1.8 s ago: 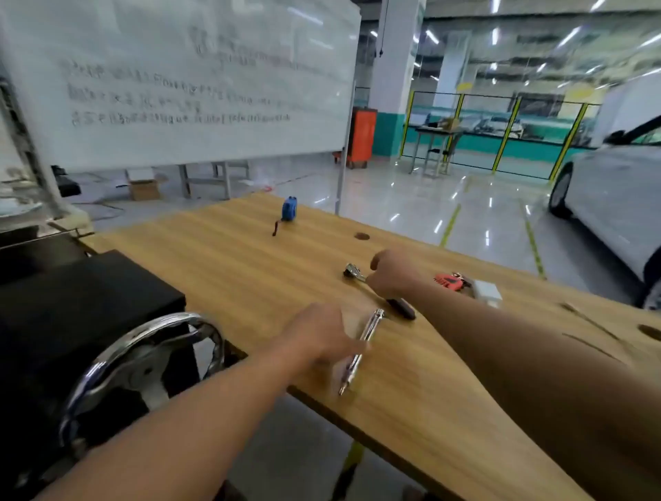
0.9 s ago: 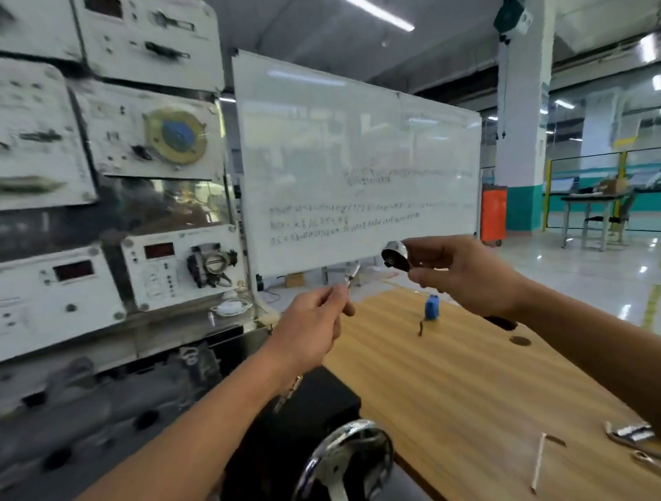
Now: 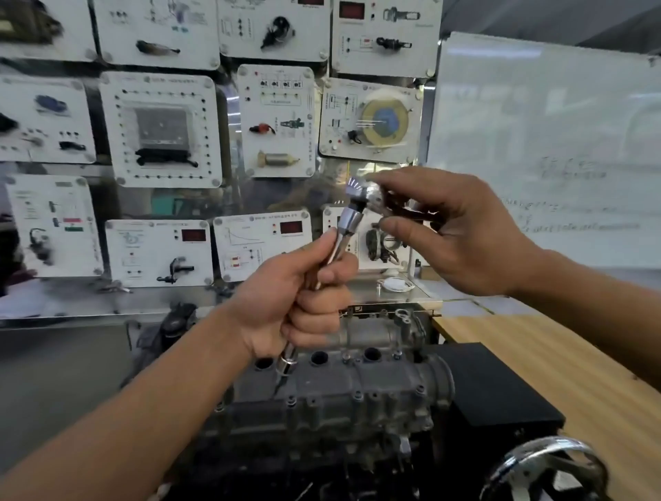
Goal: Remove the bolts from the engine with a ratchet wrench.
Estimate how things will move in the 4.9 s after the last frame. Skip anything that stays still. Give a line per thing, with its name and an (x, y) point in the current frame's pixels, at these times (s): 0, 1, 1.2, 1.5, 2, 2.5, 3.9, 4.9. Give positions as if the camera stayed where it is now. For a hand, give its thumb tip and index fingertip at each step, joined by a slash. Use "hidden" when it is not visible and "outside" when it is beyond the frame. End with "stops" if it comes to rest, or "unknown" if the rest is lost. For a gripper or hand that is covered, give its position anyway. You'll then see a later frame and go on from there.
ratchet wrench with black handle: (413, 212) (362, 236) (365, 243) (352, 283) (312, 236) (305, 236) (373, 250) (492, 243)
chrome socket extension bar: (315, 289) (292, 300) (290, 302) (293, 302) (292, 304) (288, 304) (351, 305) (395, 293)
left hand: (337, 229)/(328, 275) (299, 256)/(306, 278) (299, 262)/(306, 284) (306, 266)/(314, 288) (303, 288)/(307, 283) (300, 289)/(298, 282) (370, 289)/(359, 283) (416, 265)/(415, 263)
right hand: (380, 218)/(362, 177) (297, 247)/(279, 226) (293, 252)/(278, 227) (294, 251)/(317, 255) (312, 258)/(306, 243) (308, 226)/(266, 236) (377, 247)/(350, 244) (398, 249)/(421, 241)

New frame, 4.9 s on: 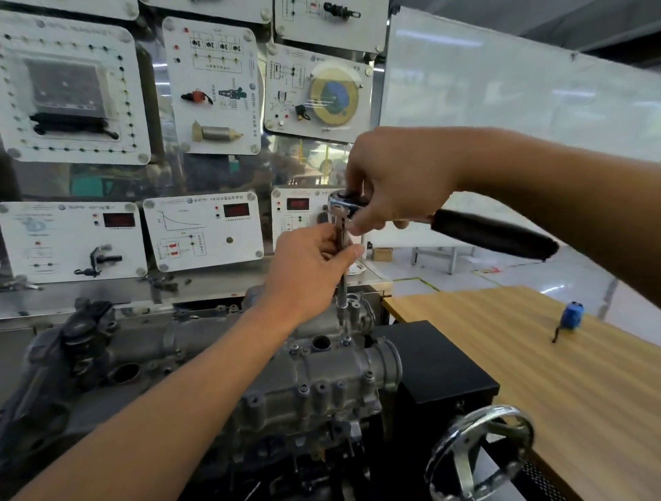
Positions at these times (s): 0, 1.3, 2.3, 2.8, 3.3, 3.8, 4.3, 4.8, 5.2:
ratchet wrench with black handle: (439, 222) (387, 227) (453, 267) (426, 286) (366, 216) (406, 212) (459, 245) (649, 217) outside
chrome socket extension bar: (342, 279) (357, 288) (357, 295) (358, 293) (354, 289) (351, 288) (362, 291) (514, 284) outside
left hand: (364, 247)/(362, 246) (373, 274)/(377, 275) (371, 272)/(377, 271) (380, 264)/(374, 260) (357, 274)/(364, 264) (351, 270)/(361, 259) (372, 271)/(380, 260) (522, 264)/(537, 253) outside
right hand: (343, 231)/(368, 222) (378, 262)/(365, 250) (368, 257)/(371, 240) (368, 260)/(398, 245) (364, 226)/(339, 207) (368, 233)/(379, 228) (382, 253)/(383, 234) (549, 236)/(514, 193) outside

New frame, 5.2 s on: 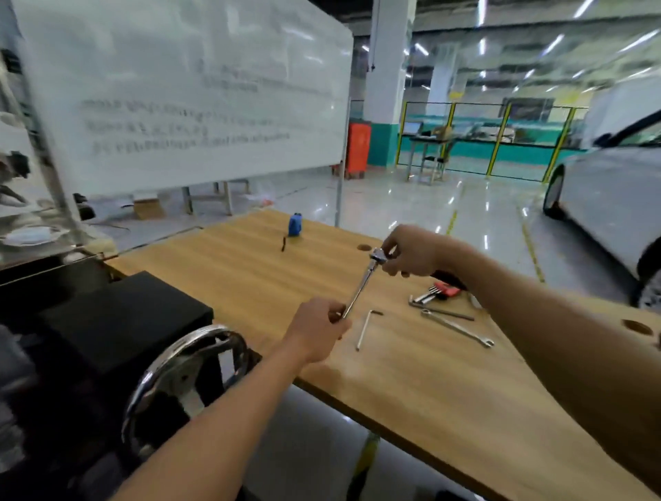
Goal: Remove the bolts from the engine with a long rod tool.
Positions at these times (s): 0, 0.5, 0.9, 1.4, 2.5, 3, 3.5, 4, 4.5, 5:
ratchet wrench with black handle: (428, 271) (439, 342) hidden hidden hidden hidden hidden hidden hidden hidden
chrome socket extension bar: (354, 299) (376, 339) (333, 368) (333, 368) (333, 368) (333, 368) (333, 368) (333, 368) (333, 368) hidden
long L-shaped hex key: (364, 329) (364, 329) (340, 311) outside outside outside outside (30, 399) outside outside
left hand: (350, 318)/(353, 320) (371, 344)/(371, 348) (294, 369)/(287, 364) outside outside outside outside outside outside outside
right hand: (387, 269)/(389, 275) (367, 302)/(386, 305) (322, 301)/(334, 307) outside outside outside outside outside outside outside

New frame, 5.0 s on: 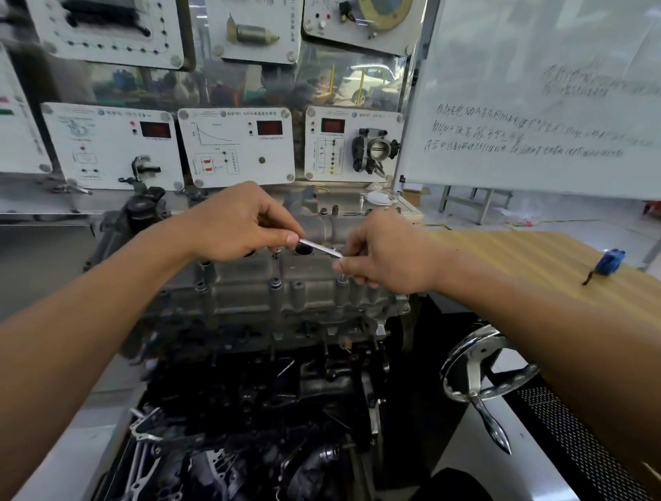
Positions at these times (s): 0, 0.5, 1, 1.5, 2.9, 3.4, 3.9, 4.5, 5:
long L-shaped hex key: (318, 247) (315, 249) (313, 268) (389, 258) (231, 263) (213, 231) (187, 182) (140, 257) (148, 274)
left hand: (297, 238)/(307, 239) (293, 240)/(301, 237) (291, 273)/(297, 274) (460, 348)/(469, 293) (193, 261)/(202, 265) (375, 294)/(375, 294) (142, 152)/(160, 170) (89, 241)/(113, 246) (97, 282)/(125, 272)
right hand: (332, 263)/(353, 278) (328, 263)/(351, 275) (330, 269)/(339, 275) (328, 231)/(332, 245) (269, 269)/(285, 284) unknown

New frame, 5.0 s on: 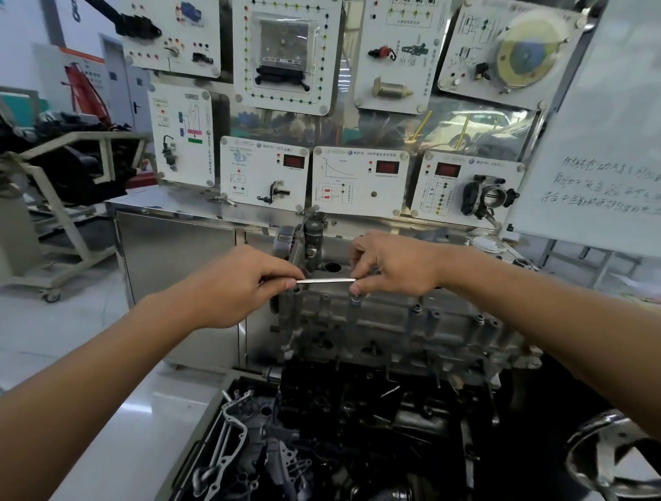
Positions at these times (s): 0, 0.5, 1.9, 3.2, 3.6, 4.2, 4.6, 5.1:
long L-shaped hex key: (323, 280) (357, 311) (547, 234) (528, 264) (507, 234) (485, 253) (481, 251) (475, 257)
left hand: (292, 279)/(307, 276) (388, 347)/(387, 330) (526, 235)/(531, 232) (501, 252)/(513, 250) (510, 245)/(510, 230) (457, 244)/(467, 242) (461, 242)/(469, 240) (455, 239)/(465, 244)
right hand: (346, 290)/(352, 297) (351, 293)/(346, 289) (565, 239)/(558, 244) (544, 272)/(541, 282) (509, 221)/(499, 221) (499, 257)/(516, 272) (492, 251)/(505, 269) (487, 264)/(493, 269)

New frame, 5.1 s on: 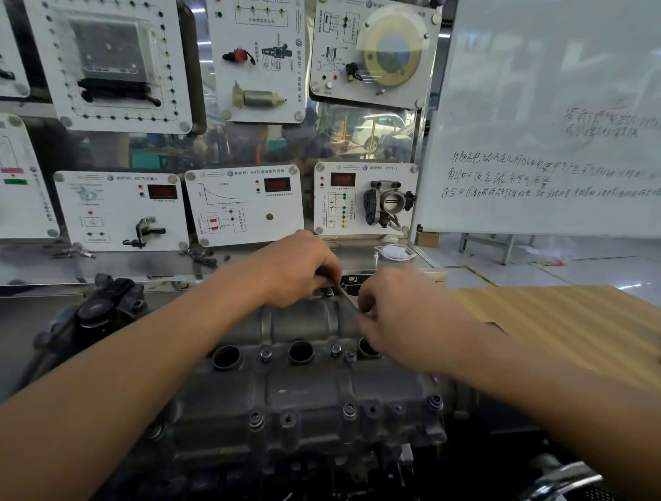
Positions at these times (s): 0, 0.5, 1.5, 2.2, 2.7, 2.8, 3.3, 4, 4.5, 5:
long L-shaped hex key: (350, 301) (342, 231) (273, 306) (279, 241) (220, 302) (214, 307) (243, 274) (177, 270) (190, 318) (173, 351)
left hand: (327, 278)/(341, 281) (323, 249)/(329, 229) (265, 280)/(279, 278) (238, 251)/(244, 243) (207, 278)/(219, 276) (205, 279)/(218, 277) (204, 291)/(209, 286) (154, 255)/(166, 252) (193, 242)/(204, 248) (136, 305)/(171, 282)
right hand: (360, 313)/(368, 319) (361, 222)/(359, 225) (264, 321)/(288, 327) (318, 239)/(321, 247) (202, 311)/(229, 331) (195, 326)/(218, 340) (287, 260)/(282, 267) (191, 286)/(203, 294) (185, 286)/(224, 308) (175, 312)/(205, 333)

